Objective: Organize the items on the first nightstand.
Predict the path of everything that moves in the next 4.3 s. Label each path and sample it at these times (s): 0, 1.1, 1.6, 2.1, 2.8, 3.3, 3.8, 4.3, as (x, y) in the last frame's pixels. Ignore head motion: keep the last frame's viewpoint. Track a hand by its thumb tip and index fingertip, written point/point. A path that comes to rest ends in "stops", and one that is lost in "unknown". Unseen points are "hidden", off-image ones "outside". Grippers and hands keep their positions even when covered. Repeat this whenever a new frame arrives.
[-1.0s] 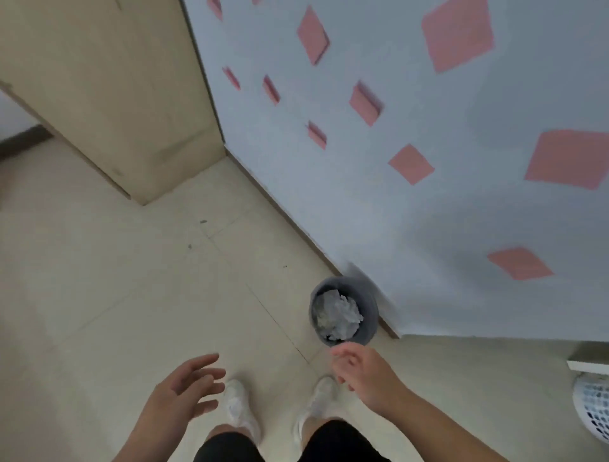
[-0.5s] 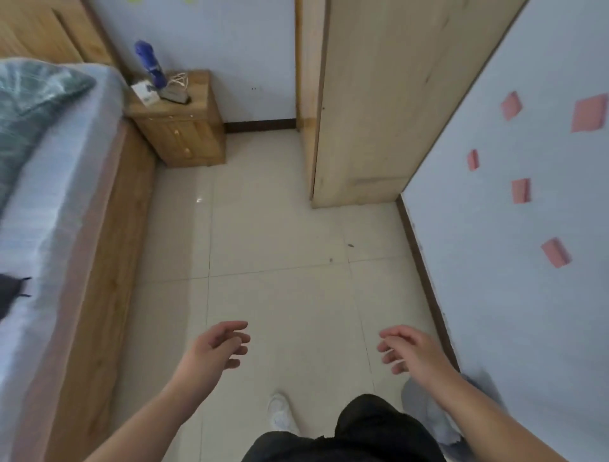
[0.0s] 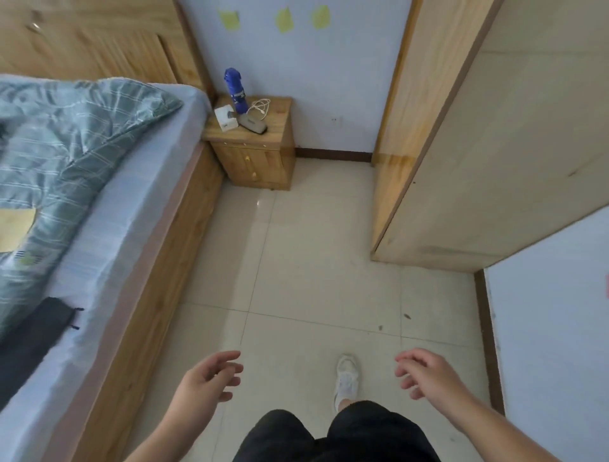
blue water bottle: (236, 91) (236, 91) (236, 91) (236, 91) (236, 91) (249, 84) (281, 77) (284, 86)
white tissue pack: (226, 118) (226, 118) (226, 118) (226, 118) (226, 118) (225, 107) (225, 94) (224, 94)
left hand: (229, 372)/(238, 360) (202, 104)/(207, 101) (189, 108)/(191, 108) (192, 75)/(195, 77) (236, 109)/(219, 104) (233, 109)/(221, 98) (231, 100)/(224, 89) (231, 100)/(222, 90)
right hand: (404, 364)/(395, 363) (314, 124)/(311, 125) (274, 59)/(271, 61) (280, 93)/(277, 95) (234, 93)/(244, 84) (242, 90)/(245, 90) (272, 83)/(276, 80) (274, 93)/(279, 87)

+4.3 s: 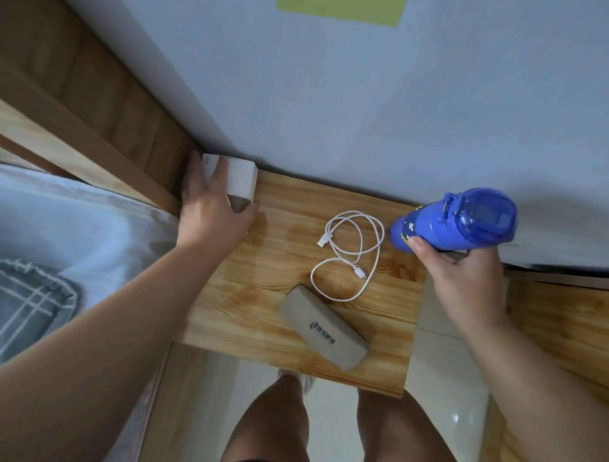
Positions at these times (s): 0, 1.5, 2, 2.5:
gray-brown glasses case: (324, 328) (287, 193) (291, 199) (281, 195)
white charging cable: (349, 253) (349, 253) (338, 227) (333, 224)
left hand: (253, 205)/(221, 158) (303, 208)/(294, 165) (299, 233)/(297, 186) (283, 228)/(280, 193)
right hand: (413, 243)/(434, 222) (363, 274)/(379, 255) (351, 251)/(361, 234) (357, 252)/(362, 231)

